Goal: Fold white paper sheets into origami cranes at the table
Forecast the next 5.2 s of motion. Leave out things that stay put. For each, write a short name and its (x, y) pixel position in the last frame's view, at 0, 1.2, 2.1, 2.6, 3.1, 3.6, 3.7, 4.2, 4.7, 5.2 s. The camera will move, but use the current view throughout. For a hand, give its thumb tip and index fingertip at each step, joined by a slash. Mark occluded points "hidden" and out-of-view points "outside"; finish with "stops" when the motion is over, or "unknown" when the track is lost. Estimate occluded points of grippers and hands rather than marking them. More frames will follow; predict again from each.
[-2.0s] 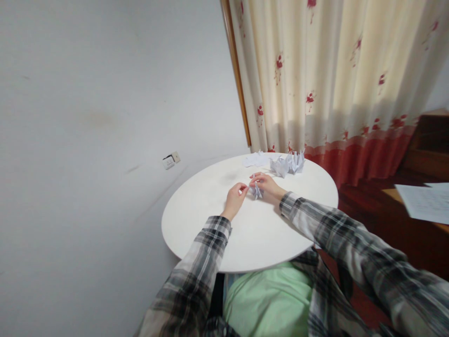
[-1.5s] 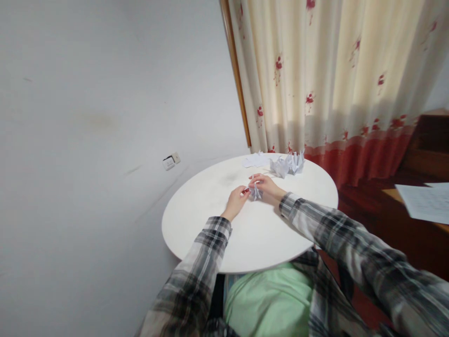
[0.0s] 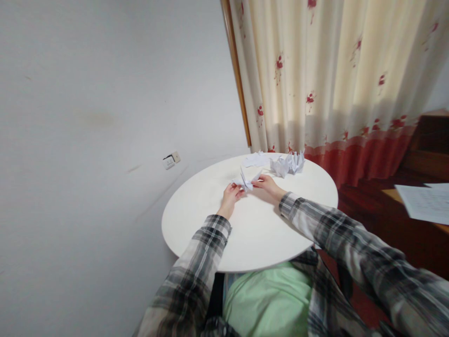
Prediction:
white paper origami crane: (246, 183) (244, 187) (252, 191) stops
left hand: (241, 185)/(240, 185) (243, 187)/(243, 184) (253, 190)/(252, 191) (248, 188)/(246, 188) stops

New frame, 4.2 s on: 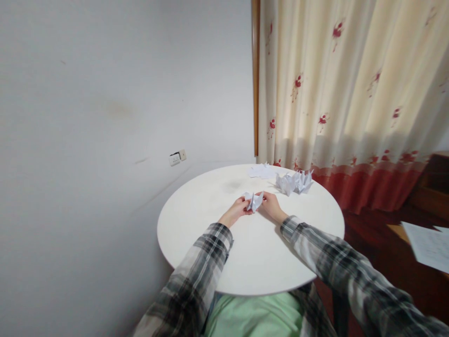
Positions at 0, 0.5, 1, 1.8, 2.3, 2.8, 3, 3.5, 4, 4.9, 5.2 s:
right hand: (260, 200)/(254, 199) (260, 201)/(256, 201) (260, 200)/(255, 200) (259, 205)/(262, 204) (260, 208)/(265, 205) (260, 207)/(267, 206) (261, 206)/(269, 206) (261, 207)/(268, 206) (260, 195)/(261, 198) (258, 200)/(257, 201) (256, 200)/(257, 202)

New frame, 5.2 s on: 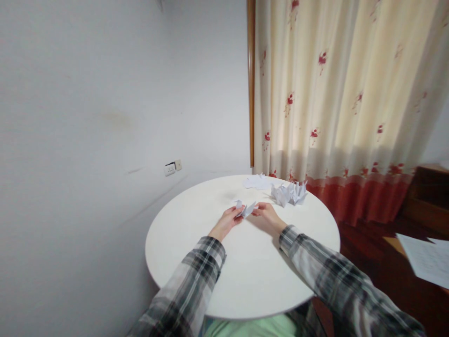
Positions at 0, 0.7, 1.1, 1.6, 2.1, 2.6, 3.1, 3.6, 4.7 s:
right hand: (251, 211)/(252, 212) (251, 210)/(255, 212) (250, 205)/(249, 211) (251, 202)/(246, 207) (247, 216)/(247, 210) (249, 221)/(246, 217) (247, 217)/(244, 214) (247, 215)/(247, 215) (244, 221)/(242, 219)

